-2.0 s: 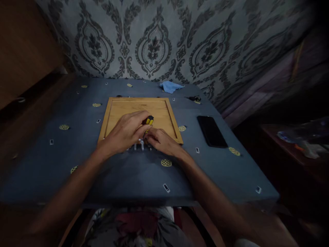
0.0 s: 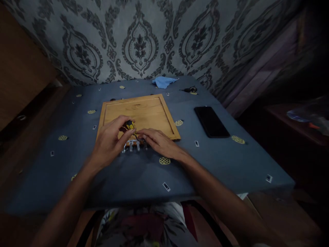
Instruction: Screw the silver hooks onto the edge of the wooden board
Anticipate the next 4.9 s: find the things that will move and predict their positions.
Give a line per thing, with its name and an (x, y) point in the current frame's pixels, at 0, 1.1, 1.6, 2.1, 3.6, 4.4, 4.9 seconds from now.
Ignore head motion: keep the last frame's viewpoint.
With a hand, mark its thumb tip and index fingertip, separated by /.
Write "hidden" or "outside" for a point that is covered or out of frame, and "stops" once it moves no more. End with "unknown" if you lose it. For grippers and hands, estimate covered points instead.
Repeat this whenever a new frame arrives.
yellow and black screwdriver: hidden hidden (113, 131) (134, 116) (107, 104) stops
black smartphone: (211, 121) (211, 121) (211, 121) (211, 121) hidden (131, 122) (117, 138)
left hand: (135, 129)/(135, 124) (133, 126)/(130, 122) (115, 126)/(104, 122) (123, 113)/(119, 111) (108, 119)/(112, 119) (93, 102)/(121, 99) (87, 104)/(118, 103)
right hand: (142, 136)/(134, 134) (143, 134)/(134, 130) (150, 127)/(143, 125) (160, 122)/(153, 118) unknown

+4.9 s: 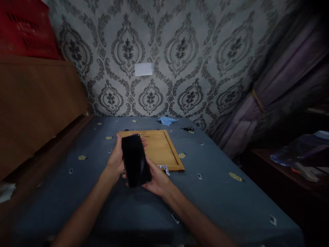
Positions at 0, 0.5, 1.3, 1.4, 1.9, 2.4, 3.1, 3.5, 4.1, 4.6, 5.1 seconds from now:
black smartphone: (136, 161) (144, 159) (149, 158) (149, 158) (146, 159) (149, 159) (152, 155) (146, 159) (150, 157) stops
right hand: (142, 151)/(130, 162) (148, 152)/(137, 156) (154, 151)/(146, 154) (154, 151)/(148, 153) (151, 151)/(142, 153) (153, 152)/(145, 151) (156, 149)/(150, 149) (151, 152)/(143, 151) stops

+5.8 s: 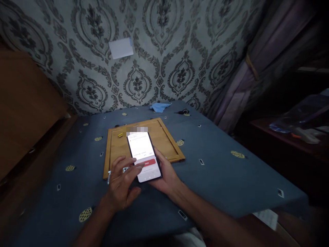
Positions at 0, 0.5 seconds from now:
left hand: (139, 188)/(144, 166) (128, 174)/(133, 160)

